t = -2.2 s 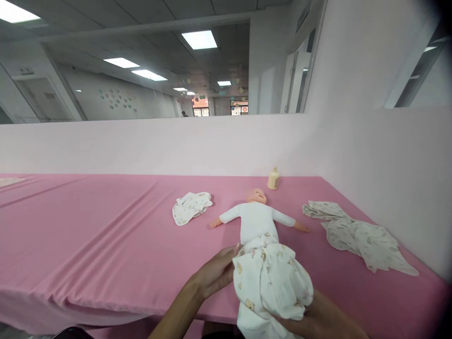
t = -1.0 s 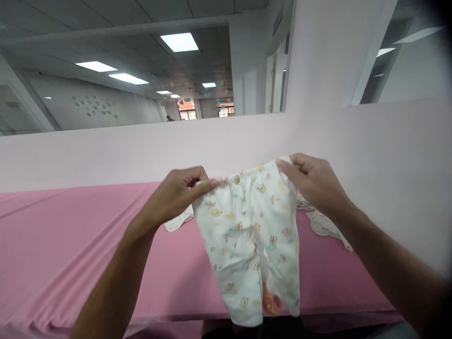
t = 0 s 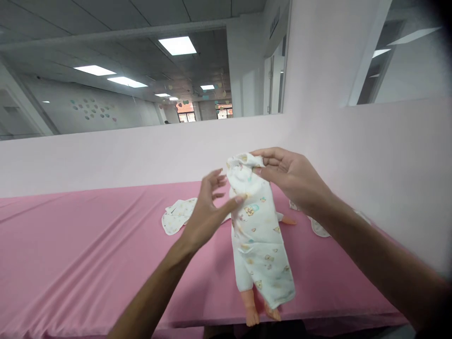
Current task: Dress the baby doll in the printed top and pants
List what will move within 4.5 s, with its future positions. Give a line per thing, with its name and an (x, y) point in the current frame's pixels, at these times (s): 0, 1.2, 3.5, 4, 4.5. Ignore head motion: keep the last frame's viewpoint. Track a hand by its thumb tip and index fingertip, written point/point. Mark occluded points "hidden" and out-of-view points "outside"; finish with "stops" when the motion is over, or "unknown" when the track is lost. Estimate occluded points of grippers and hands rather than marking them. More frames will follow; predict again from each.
white pants with yellow print: (258, 226) (222, 235) hidden (162, 256) (162, 256)
white printed long-sleeved top: (321, 228) (321, 228) (321, 228) (339, 212) (335, 200)
left hand: (243, 197)/(229, 174) (218, 226)/(212, 208) unknown
right hand: (255, 169)/(249, 158) (242, 226)/(237, 223) (320, 250)/(317, 250) (347, 236)/(340, 227) (356, 199)/(354, 197)

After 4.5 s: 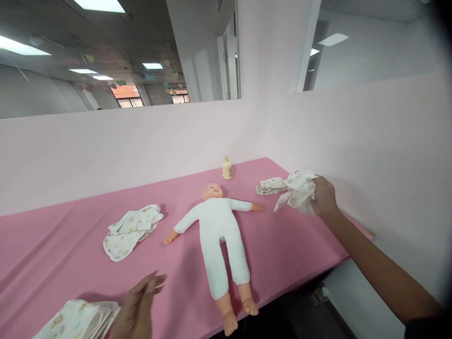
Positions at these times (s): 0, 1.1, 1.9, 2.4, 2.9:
white printed long-sleeved top: (298, 191) (234, 237) (243, 283) (244, 287) (182, 306)
left hand: (167, 278)/(168, 269) (200, 216)/(207, 215) (209, 281)/(208, 262) (200, 252)/(202, 258) (99, 277)/(94, 295)
right hand: (309, 181)/(308, 179) (275, 200)/(270, 199) (282, 249)/(281, 238) (280, 247)/(279, 248) (276, 255)/(276, 257)

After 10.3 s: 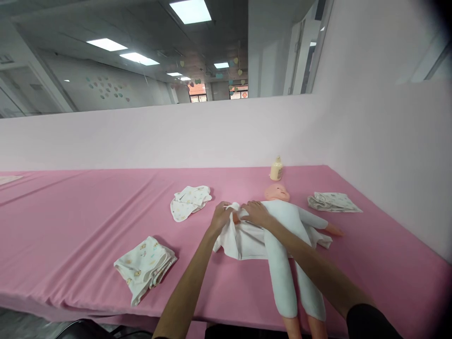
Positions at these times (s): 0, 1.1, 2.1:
white printed long-sleeved top: (244, 237) (253, 217) (301, 234)
left hand: (234, 208)/(234, 207) (268, 231)/(267, 225) (298, 210)/(303, 206)
right hand: (243, 218)/(243, 209) (299, 210)/(297, 209) (370, 231)/(367, 238)

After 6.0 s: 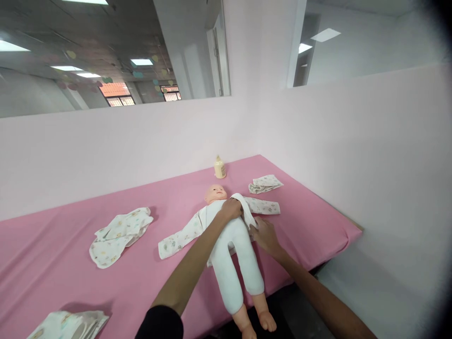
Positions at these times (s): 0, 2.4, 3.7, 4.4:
white printed long-sleeved top: (242, 209) (226, 230) (221, 228) (221, 228)
right hand: (253, 225)/(253, 227) (225, 202)/(227, 203) (225, 198)/(226, 198) (224, 198)/(225, 198)

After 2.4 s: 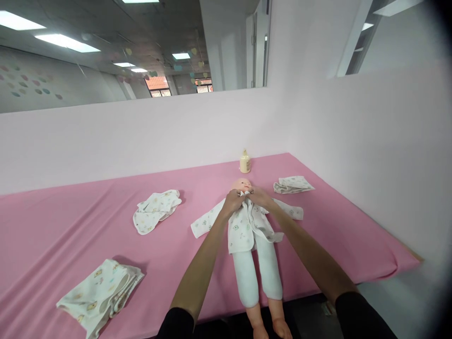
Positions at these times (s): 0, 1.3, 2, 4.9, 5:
left hand: (245, 197)/(243, 198) (222, 191)/(223, 189) (230, 189)/(230, 189) (240, 190)/(237, 187) unknown
right hand: (249, 196)/(252, 198) (249, 192)/(250, 193) (249, 192)/(249, 193) (244, 191)/(240, 188) (245, 191)/(241, 188)

